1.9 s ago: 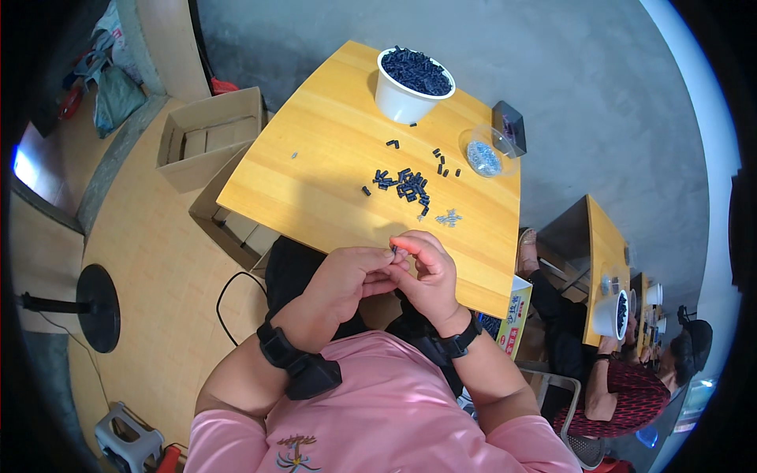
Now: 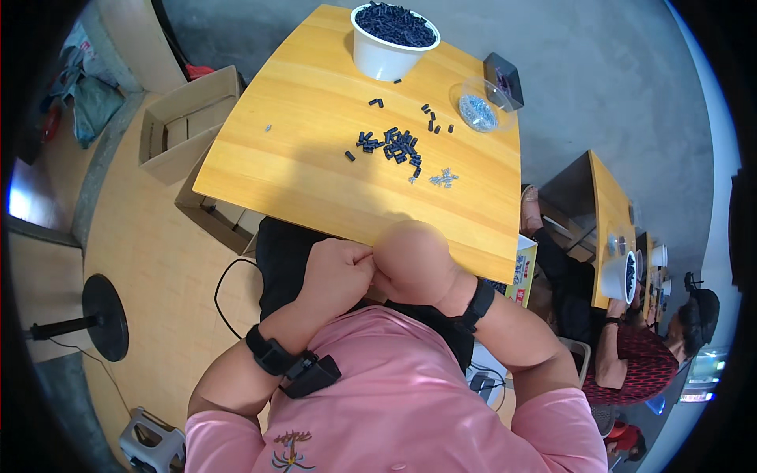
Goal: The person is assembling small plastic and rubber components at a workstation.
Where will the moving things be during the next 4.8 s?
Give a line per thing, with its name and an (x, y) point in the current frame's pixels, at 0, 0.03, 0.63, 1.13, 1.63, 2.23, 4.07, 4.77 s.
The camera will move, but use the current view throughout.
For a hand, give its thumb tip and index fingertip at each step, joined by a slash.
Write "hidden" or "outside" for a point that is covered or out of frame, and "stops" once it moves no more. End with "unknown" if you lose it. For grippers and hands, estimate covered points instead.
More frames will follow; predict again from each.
small black plastic sleeve: (350, 156) (350, 156) (350, 156) (350, 156) (350, 156) (350, 156) (387, 221) (381, 234)
left hand: (372, 257)/(377, 263) (371, 256)/(375, 261) (370, 255)/(377, 259) (273, 229)/(282, 231) (182, 209)/(192, 210) (184, 175)/(190, 166) (372, 224)/(376, 214) (365, 228)/(369, 222)
right hand: (379, 269)/(389, 261) (378, 268)/(388, 260) (371, 268)/(387, 260) (349, 256)/(367, 249) (363, 251)/(373, 246) (356, 256)/(364, 248) (390, 229)/(391, 218) (381, 245)/(385, 231)

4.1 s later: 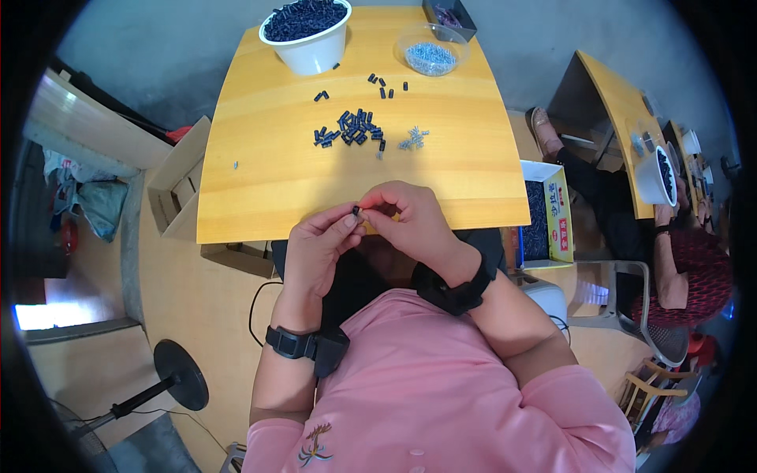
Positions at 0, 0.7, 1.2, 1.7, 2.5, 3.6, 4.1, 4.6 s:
small black plastic sleeve: (356, 210) (355, 225) (356, 222) (327, 185) (331, 190) (355, 202) (365, 210) (365, 212)
tiny silver spring: hidden hidden hidden hidden hidden (389, 177) (369, 203) (370, 206)
left hand: (348, 217)/(352, 205) (348, 222)/(352, 214) (348, 220)/(355, 216) (325, 191)/(332, 187) (330, 194)/(337, 190) (352, 208)/(357, 198) (368, 216)/(371, 206) (372, 218)/(371, 206)
right hand: (366, 215)/(364, 204) (363, 234)/(360, 219) (362, 232)/(359, 215) (417, 159)/(421, 155) (421, 153)/(424, 152) (398, 180)/(397, 174) (381, 205)/(378, 202) (382, 208)/(385, 206)

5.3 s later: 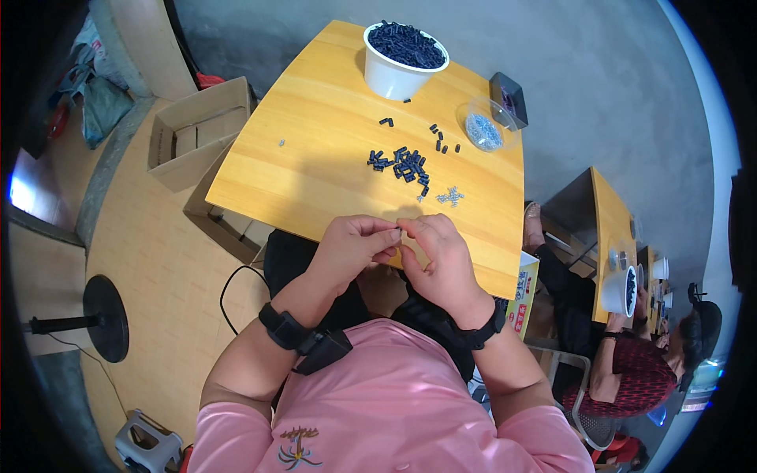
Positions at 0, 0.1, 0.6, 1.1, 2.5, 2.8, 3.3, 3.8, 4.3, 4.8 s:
small black plastic sleeve: (399, 228) (398, 232) (387, 232) (378, 226) (388, 227) (400, 233) (407, 241) stops
tiny silver spring: hidden hidden hidden hidden (407, 211) (416, 228) (416, 235) (414, 240) stops
left hand: (395, 233)/(397, 231) (394, 232)/(397, 231) (385, 232)/(392, 238) (375, 227)/(382, 230) (384, 229)/(387, 229) (398, 237)/(398, 233) (407, 246)/(407, 242) stops
right hand: (407, 246)/(408, 228) (402, 249)/(403, 226) (393, 246)/(394, 230) (390, 232)/(391, 214) (404, 214)/(408, 213) (421, 225)/(416, 216) (423, 233)/(417, 225) (421, 235)/(420, 231) (417, 236)/(418, 232) (415, 239)/(415, 235)

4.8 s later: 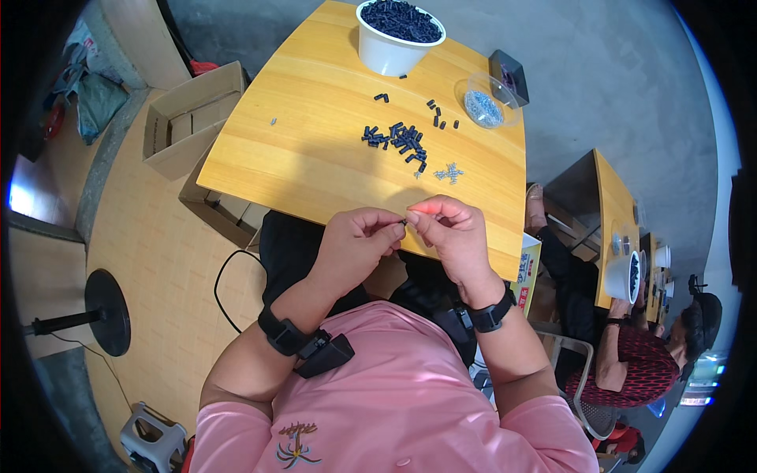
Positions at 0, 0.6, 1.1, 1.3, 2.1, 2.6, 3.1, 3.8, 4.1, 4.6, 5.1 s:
small black plastic sleeve: (403, 222) (399, 220) (396, 219) (397, 220) (408, 214) (404, 217) (400, 213) (402, 218) (397, 221) (409, 215) (419, 217)
tiny silver spring: (406, 218) hidden hidden hidden hidden hidden hidden (405, 212) (409, 211) (417, 210) (425, 208)
left hand: (401, 228)/(404, 223) (397, 227)/(400, 224) (394, 225)/(397, 223) (394, 227)/(397, 225) (405, 221)/(409, 215) (401, 225)/(405, 221) (401, 219)/(402, 214) (401, 225)/(405, 219) (397, 227)/(403, 224) (402, 221)/(408, 212) (410, 227)/(416, 211)
right hand: (412, 216)/(412, 213) (406, 216)/(406, 214) (404, 215)/(404, 212) (404, 216)/(403, 210) (419, 208)/(419, 202) (413, 212)/(412, 205) (409, 206)/(408, 199) (411, 211)/(411, 203) (405, 216)/(405, 207) (419, 210)/(420, 200) (430, 217)/(431, 198)

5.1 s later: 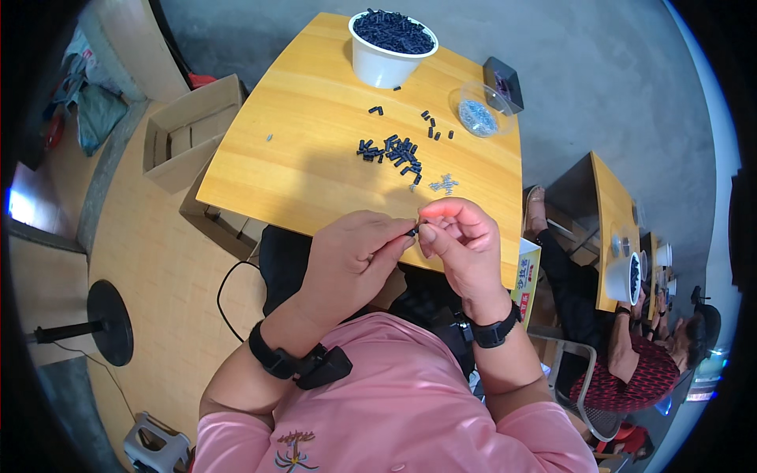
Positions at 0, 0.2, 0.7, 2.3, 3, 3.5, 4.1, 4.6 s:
small black plastic sleeve: (413, 232) (410, 231) (407, 234) (386, 240) hidden hidden hidden hidden
left hand: (404, 241)/(410, 226) (400, 240)/(404, 225) (401, 243)/(402, 231) (380, 240)/(389, 245) (364, 262)/(375, 264) (365, 259)/(376, 261) (370, 258)/(379, 259) (329, 245)/(340, 246)
right hand: (424, 231)/(425, 212) (421, 230)/(421, 214) (420, 236)/(416, 221) (387, 258)/(388, 231) (377, 271)/(379, 252) (377, 267)/(383, 257) (378, 264)/(383, 256) (374, 270)/(384, 258)

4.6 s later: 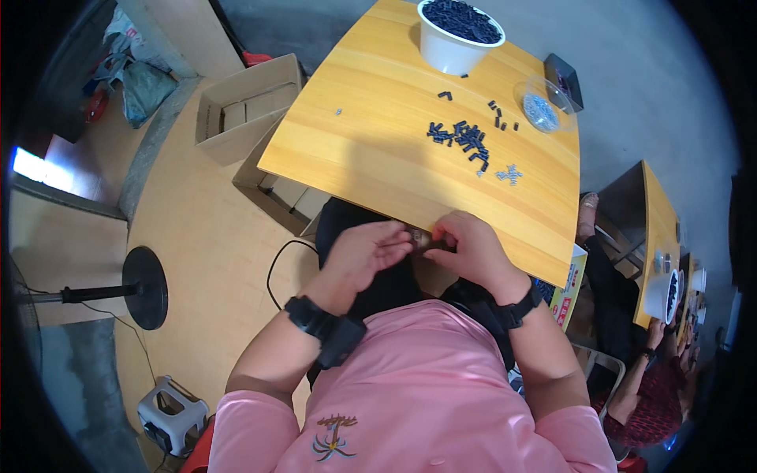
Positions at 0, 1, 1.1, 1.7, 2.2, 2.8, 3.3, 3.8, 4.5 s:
small black plastic sleeve: hidden hidden hidden hidden hidden hidden hidden (452, 217) (440, 203)
left hand: (390, 224)/(400, 226) (237, 173)/(243, 166) (288, 145)/(292, 135) (393, 165)/(400, 157) (400, 172)/(409, 165) (402, 173)/(411, 165) (428, 184)/(435, 188) (444, 219)/(448, 215) (432, 202)/(437, 204)
right hand: (434, 253)/(445, 242) (432, 242)/(441, 237) (431, 246)/(440, 242) (453, 219)/(455, 215) (457, 139)/(457, 140) (453, 144)/(455, 145) (445, 197)/(448, 186) (459, 225)/(462, 216) (503, 196)/(502, 193)

